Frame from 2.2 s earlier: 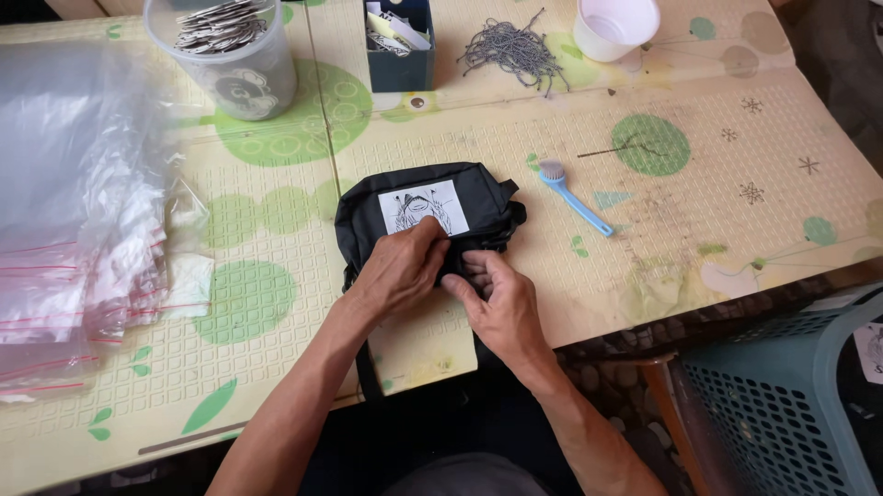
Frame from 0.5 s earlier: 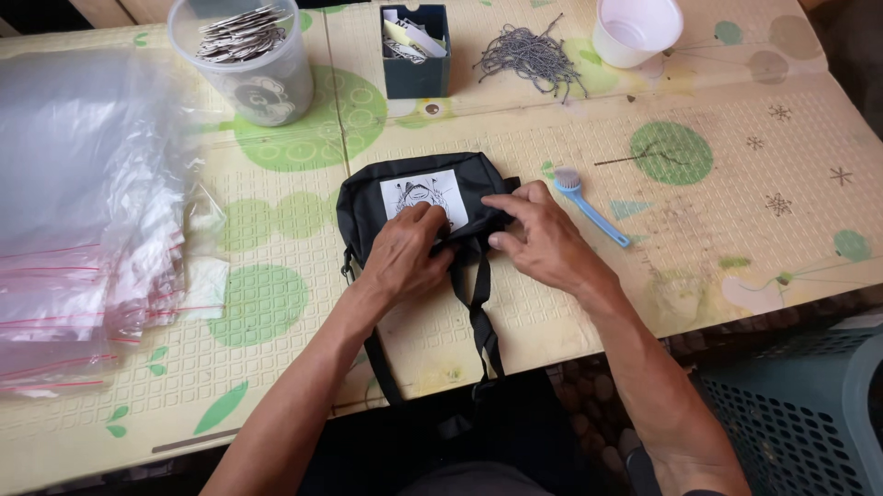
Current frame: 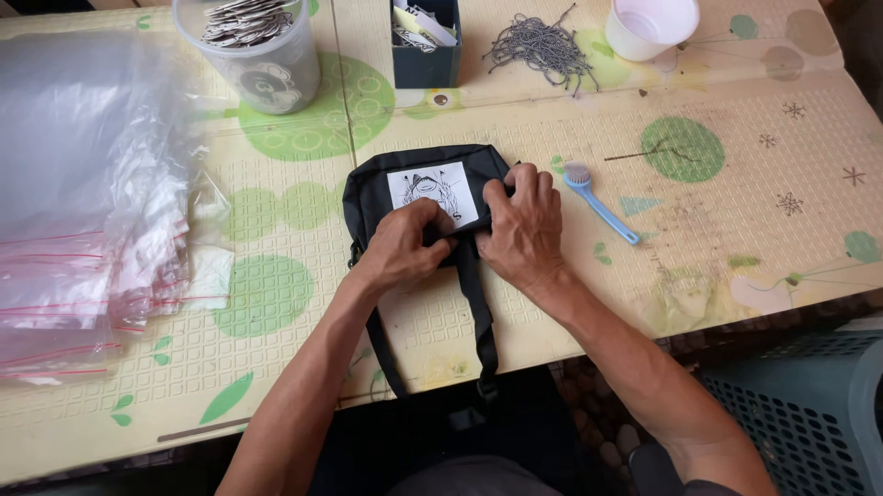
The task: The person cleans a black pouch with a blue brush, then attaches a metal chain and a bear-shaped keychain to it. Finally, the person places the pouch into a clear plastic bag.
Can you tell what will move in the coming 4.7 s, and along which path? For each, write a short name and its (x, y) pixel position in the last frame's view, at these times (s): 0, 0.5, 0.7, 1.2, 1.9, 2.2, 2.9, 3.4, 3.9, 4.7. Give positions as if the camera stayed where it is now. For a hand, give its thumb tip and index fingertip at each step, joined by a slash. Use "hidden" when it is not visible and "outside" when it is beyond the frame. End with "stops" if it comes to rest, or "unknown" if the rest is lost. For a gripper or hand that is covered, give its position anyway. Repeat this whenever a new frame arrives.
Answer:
right hand: (488, 221)/(498, 207) (484, 229)/(494, 199) (462, 257)/(496, 199) (502, 211)/(503, 197) (505, 226)/(506, 198) (507, 225)/(501, 202) (510, 195)/(518, 177) (503, 241)/(512, 183) (486, 248)/(531, 221) (506, 243)/(527, 195)

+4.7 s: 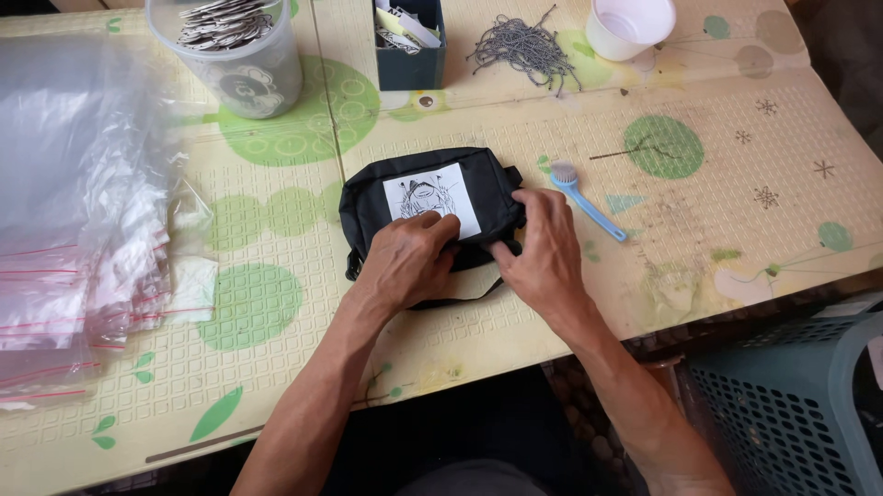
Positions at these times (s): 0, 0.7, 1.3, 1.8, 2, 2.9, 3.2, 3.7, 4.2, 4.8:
left hand: (448, 253)/(453, 239) (459, 245)/(456, 239) (455, 245)/(455, 243) (447, 253)/(447, 242) (450, 255)/(450, 244) (470, 252)/(464, 237) (444, 212)/(447, 212) (430, 215)/(427, 226) (438, 264)/(421, 258) (462, 254)/(465, 251)
right hand: (497, 244)/(517, 196) (492, 196)/(501, 177) (485, 201)/(499, 178) (512, 232)/(530, 222) (512, 228)/(528, 222) (501, 242)/(530, 200) (492, 237)/(510, 231) (421, 275)/(430, 272) (500, 245)/(518, 236) (517, 228)/(526, 217)

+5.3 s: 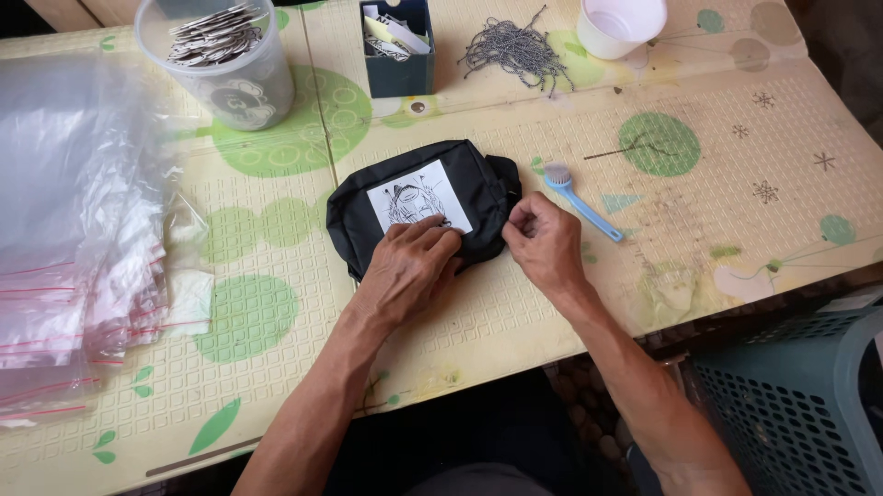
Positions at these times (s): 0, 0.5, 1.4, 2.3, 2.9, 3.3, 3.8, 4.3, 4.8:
black pouch with white printed patch: (418, 209) (418, 208) (420, 210) (419, 210) (417, 211) (417, 216) (407, 222) stops
left hand: (453, 259)/(455, 253) (455, 248)/(453, 249) (456, 251)/(450, 254) (451, 251)/(449, 253) (451, 254)/(446, 253) (449, 263)/(450, 262) (443, 242)/(427, 195) (439, 248)/(431, 198) (440, 253)/(431, 200)
right hand: (511, 224)/(516, 221) (489, 241)/(507, 229) (504, 232)/(507, 228) (497, 240)/(496, 235) (498, 234)/(501, 236) (509, 227)/(518, 233) (442, 224)/(437, 195) (440, 235)/(442, 194) (436, 240)/(439, 192)

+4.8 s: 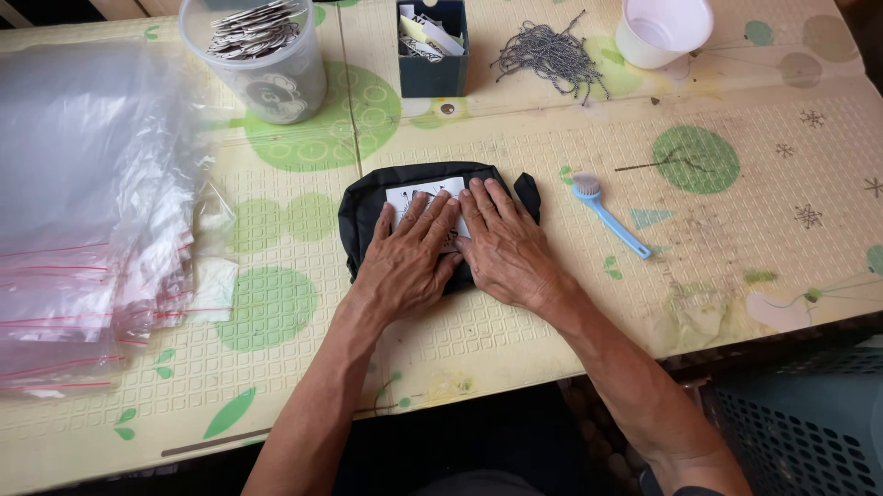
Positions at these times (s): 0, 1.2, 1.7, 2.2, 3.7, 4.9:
thin metal chain: hidden hidden hidden hidden (450, 77) (404, 141)
left hand: (461, 257)/(455, 202) (461, 253)/(455, 215) (463, 257)/(456, 212) (462, 257)/(456, 214) (414, 113)/(412, 112) (407, 119)/(400, 112)
right hand: (458, 243)/(463, 195) (577, 48)/(569, 49) (576, 54)/(565, 39) (587, 46)/(576, 33) (480, 56)/(460, 42) (400, 123)/(407, 116)

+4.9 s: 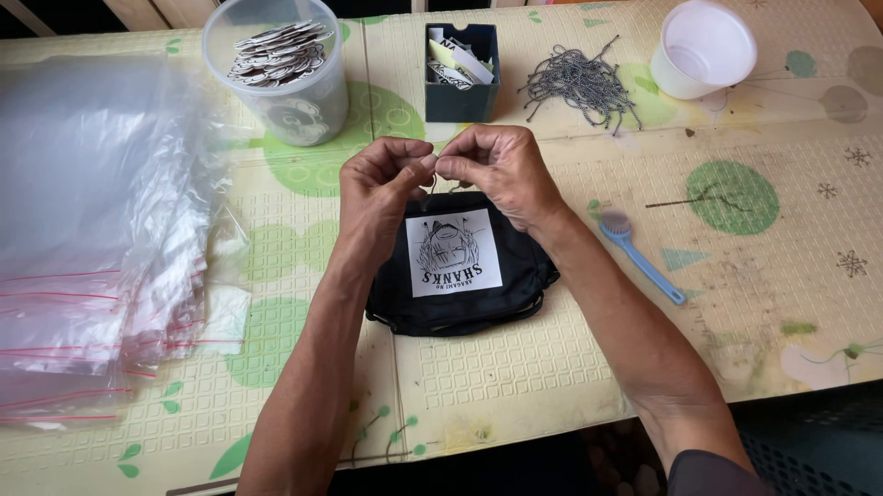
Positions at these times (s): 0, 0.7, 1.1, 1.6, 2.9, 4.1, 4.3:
thin metal chain: (430, 179) (448, 182) (444, 184) (436, 185) (412, 179) (428, 160) (458, 178)
left hand: (435, 157)/(428, 148) (454, 177)/(424, 140) (432, 157)/(427, 145) (412, 160)/(398, 140) (408, 161)/(391, 139) (429, 150)/(407, 133) (457, 157)/(436, 144)
right hand: (428, 162)/(436, 154) (435, 149)/(443, 153) (425, 169)/(438, 150) (420, 179)/(429, 176) (428, 188)/(424, 183) (414, 184)/(428, 143) (453, 173)/(457, 155)

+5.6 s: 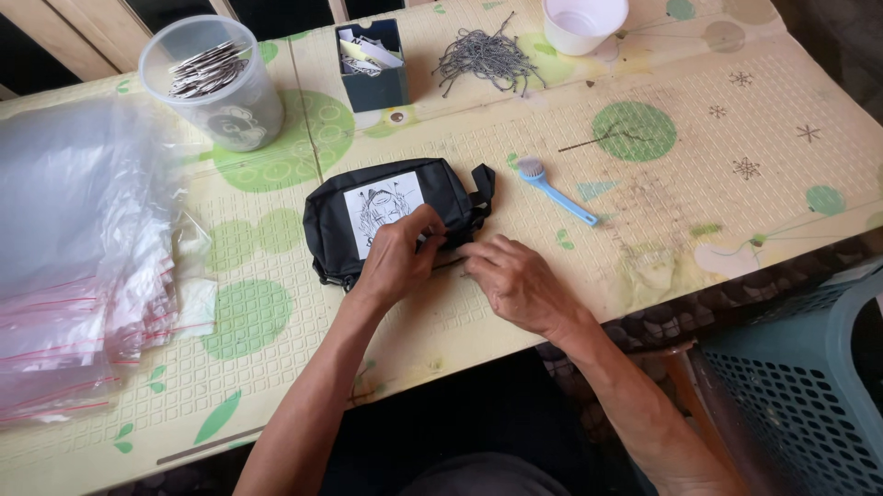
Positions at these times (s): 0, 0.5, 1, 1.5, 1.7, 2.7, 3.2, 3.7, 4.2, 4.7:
thin metal chain: (430, 236) (418, 231) hidden hidden hidden hidden hidden (468, 239) (461, 235) (458, 236)
left hand: (439, 238)/(441, 232) (435, 232)/(445, 233) (452, 246)/(456, 243) (456, 238)/(463, 237) (455, 238)/(464, 234) (457, 243)/(462, 233) (458, 238)/(454, 238) (456, 235)/(454, 231) (447, 230)/(449, 220) (450, 235)/(447, 220)
right hand: (468, 267)/(470, 275) (473, 261)/(473, 266) (474, 258)/(476, 262) (479, 252)/(485, 254) (477, 244)/(482, 247) (474, 241)/(479, 244) (475, 240)/(476, 241) (457, 239)/(462, 233) (461, 235)/(464, 237) (475, 236)/(465, 234)

